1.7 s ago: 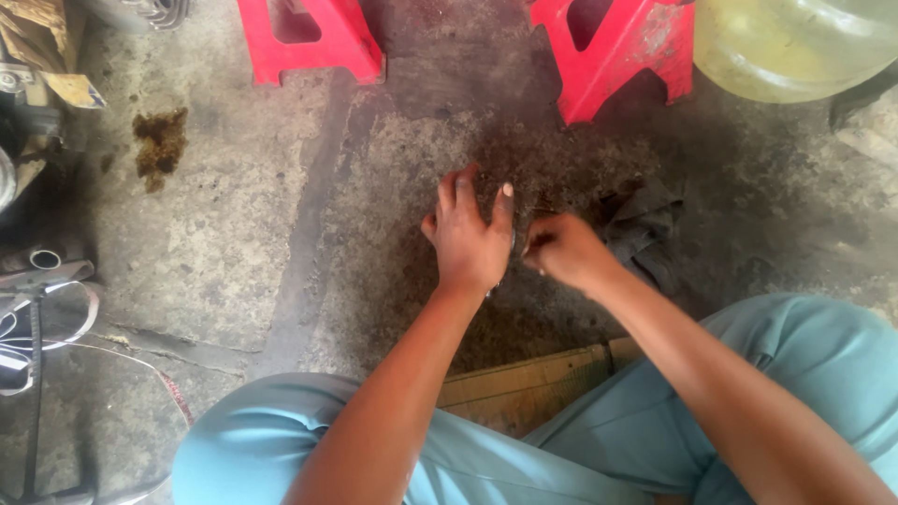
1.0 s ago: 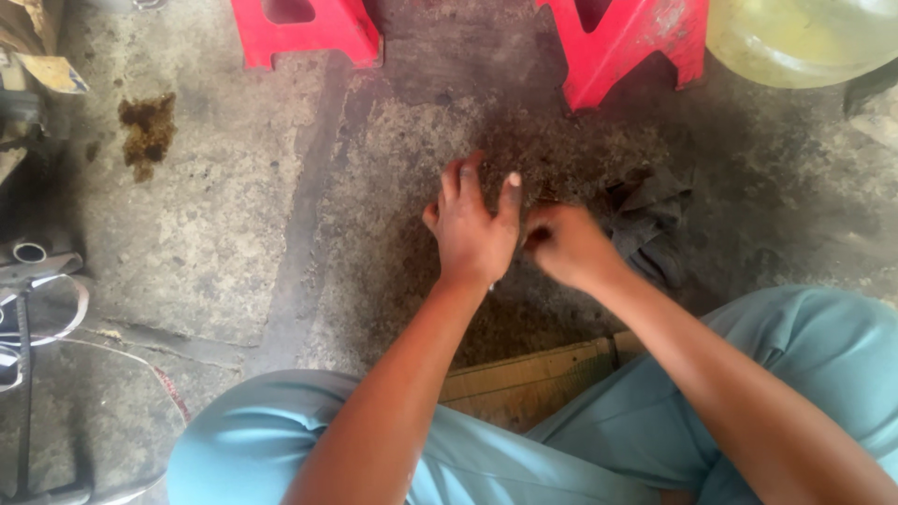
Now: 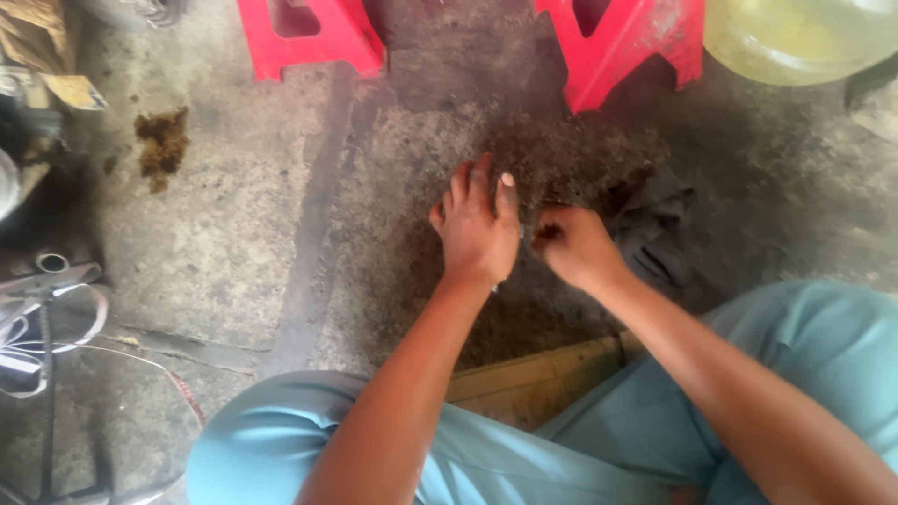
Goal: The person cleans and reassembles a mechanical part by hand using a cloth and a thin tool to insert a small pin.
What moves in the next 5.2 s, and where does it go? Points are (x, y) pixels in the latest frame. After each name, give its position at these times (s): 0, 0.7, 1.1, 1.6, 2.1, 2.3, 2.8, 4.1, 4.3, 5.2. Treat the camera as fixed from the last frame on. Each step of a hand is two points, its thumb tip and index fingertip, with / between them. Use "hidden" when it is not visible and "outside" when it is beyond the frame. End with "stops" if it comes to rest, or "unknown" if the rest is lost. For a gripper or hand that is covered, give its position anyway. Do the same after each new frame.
green-handled screwdriver: (546, 234) (547, 229) (536, 244) (539, 238) (546, 227) (540, 238) (544, 231) (529, 249) (534, 241) (538, 232)
right hand: (538, 257)/(528, 255) (535, 252)/(527, 245) (528, 254)/(523, 247) (529, 248)/(526, 243) (539, 249)/(524, 242) (530, 248)/(523, 242) (537, 255)/(521, 248) (537, 250)/(516, 236) (539, 246)/(527, 236) (539, 250)/(520, 240)

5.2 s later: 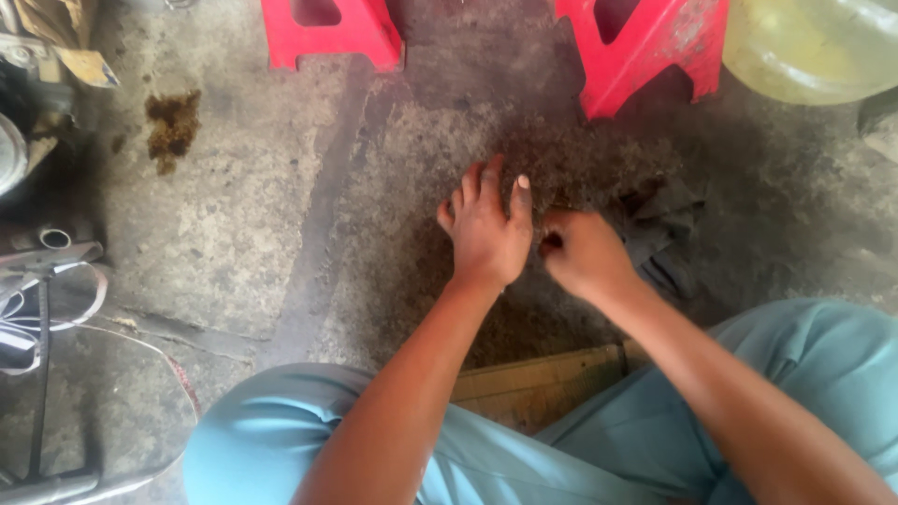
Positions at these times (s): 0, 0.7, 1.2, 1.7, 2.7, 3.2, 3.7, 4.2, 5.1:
black and silver metal housing: hidden hidden hidden (514, 261) (505, 253) (503, 246) (501, 254) stops
green-handled screwdriver: (549, 243) (541, 258) (540, 262) (542, 261) (610, 203) (578, 231) (548, 241) (547, 244) (533, 246)
left hand: (520, 181)/(494, 157) (518, 183)/(493, 157) (523, 182)/(495, 154) (522, 187)/(497, 160) (512, 183)/(505, 226) (493, 182)/(486, 214) (503, 193)/(497, 214) stops
right hand: (549, 261)/(530, 249) (540, 266)/(524, 260) (544, 264)/(530, 255) (540, 268)/(532, 264) (617, 178)/(604, 188) (568, 245)/(556, 228) (531, 251)/(533, 241) (528, 256)/(537, 251) (530, 258)/(535, 253)

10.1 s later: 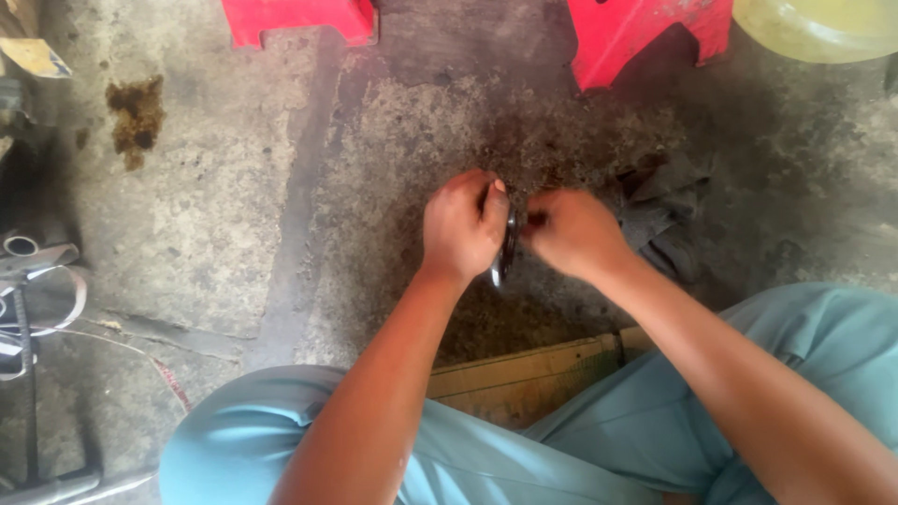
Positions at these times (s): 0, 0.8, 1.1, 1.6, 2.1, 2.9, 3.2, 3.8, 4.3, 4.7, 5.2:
green-handled screwdriver: (533, 220) (531, 232) (537, 238) (559, 212) (537, 227) (534, 218) (533, 218) (532, 221) (531, 223) (548, 220) (614, 302)
left hand: (496, 185)/(498, 193) (499, 186)/(499, 192) (501, 180)/(498, 192) (496, 165)/(490, 199) (481, 159)/(479, 186) (485, 162)/(481, 190) stops
right hand: (525, 237)/(531, 231) (530, 240)/(533, 237) (535, 244)/(545, 242) (556, 215)/(557, 211) (537, 237)/(538, 226) (534, 228)/(536, 213) (534, 227)/(538, 216) (535, 232)/(537, 222) (534, 234)/(537, 225) (552, 233)/(551, 221) (650, 253)/(696, 257)

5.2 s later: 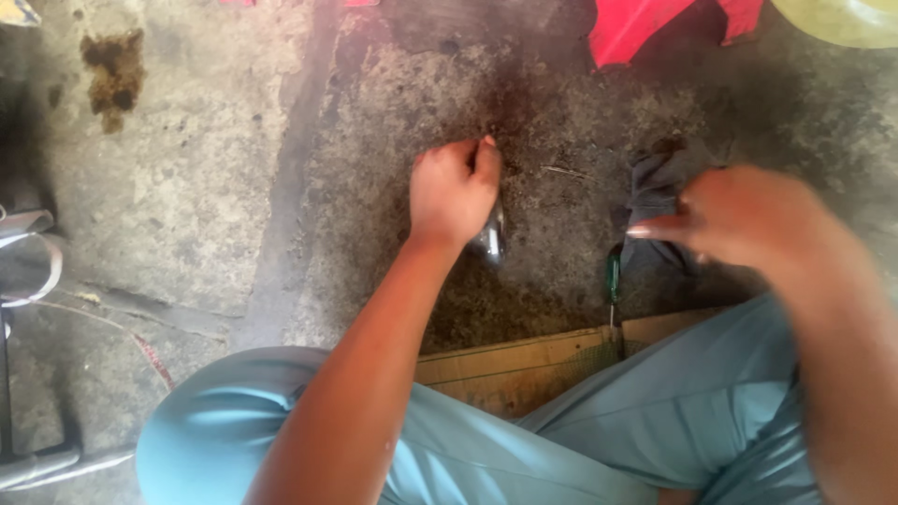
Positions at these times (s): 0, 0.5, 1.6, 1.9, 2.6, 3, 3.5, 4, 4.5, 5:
black and silver metal housing: (488, 227) (491, 224) (486, 227) (491, 225) (521, 196) (531, 195) (533, 191) (522, 192) (529, 184) (520, 182)
dark grey cloth: (659, 208) (605, 188) (697, 135) (675, 144) (617, 164) (634, 156) (630, 163) (626, 173) (629, 172) (632, 126)
left hand: (486, 140)/(484, 170) (488, 136)/(482, 166) (482, 137)/(478, 167) (484, 130)/(478, 170) (474, 91)/(507, 158) (488, 82)/(516, 144) (500, 77)/(518, 144) (454, 60)/(515, 141) (485, 68)/(511, 143) (461, 62)/(503, 127)
right hand: (654, 237)/(700, 242) (568, 196)/(569, 178) (669, 130)/(687, 121) (548, 164)/(564, 174) (564, 184)/(551, 180) (557, 182)/(560, 183) (562, 189)/(558, 178) (557, 175)/(560, 178) (550, 184)/(544, 172) (688, 80)/(678, 94)

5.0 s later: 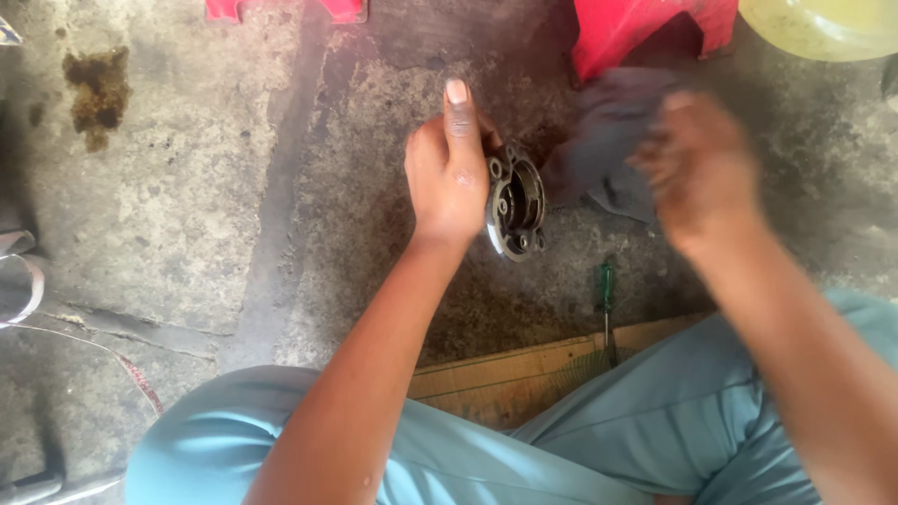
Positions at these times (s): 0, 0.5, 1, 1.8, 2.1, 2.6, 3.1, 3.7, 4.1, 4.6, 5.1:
black and silver metal housing: (512, 203) (499, 197) (479, 190) (406, 197) (411, 213) (448, 201) (455, 218) (451, 223) (446, 223) (446, 241) (457, 236)
green-handled screwdriver: (606, 297) (606, 297) (606, 297) (587, 232) (609, 161) (608, 161) (561, 215) (539, 202) (511, 219) (548, 252) (540, 272)
dark grey cloth: (620, 144) (708, 158) (737, 116) (721, 115) stops
left hand: (451, 87)/(494, 148) (440, 83)/(478, 142) (426, 81)/(453, 144) (387, 119)/(384, 95) (416, 204)/(432, 115) (422, 120)/(400, 152) (452, 152)/(407, 157) (428, 241)/(452, 179) (412, 236)/(437, 172) (469, 226)/(438, 172) (463, 247)/(446, 184)
right hand: (672, 99)/(664, 112) (763, 92)/(777, 95) (817, 66)/(868, 23) (604, 216)/(577, 197) (648, 139)/(632, 137) (641, 131)/(633, 134) (584, 191)/(585, 185) (537, 207)/(535, 193) (517, 228)/(514, 216) (557, 253)/(544, 241) (545, 259)/(535, 248)

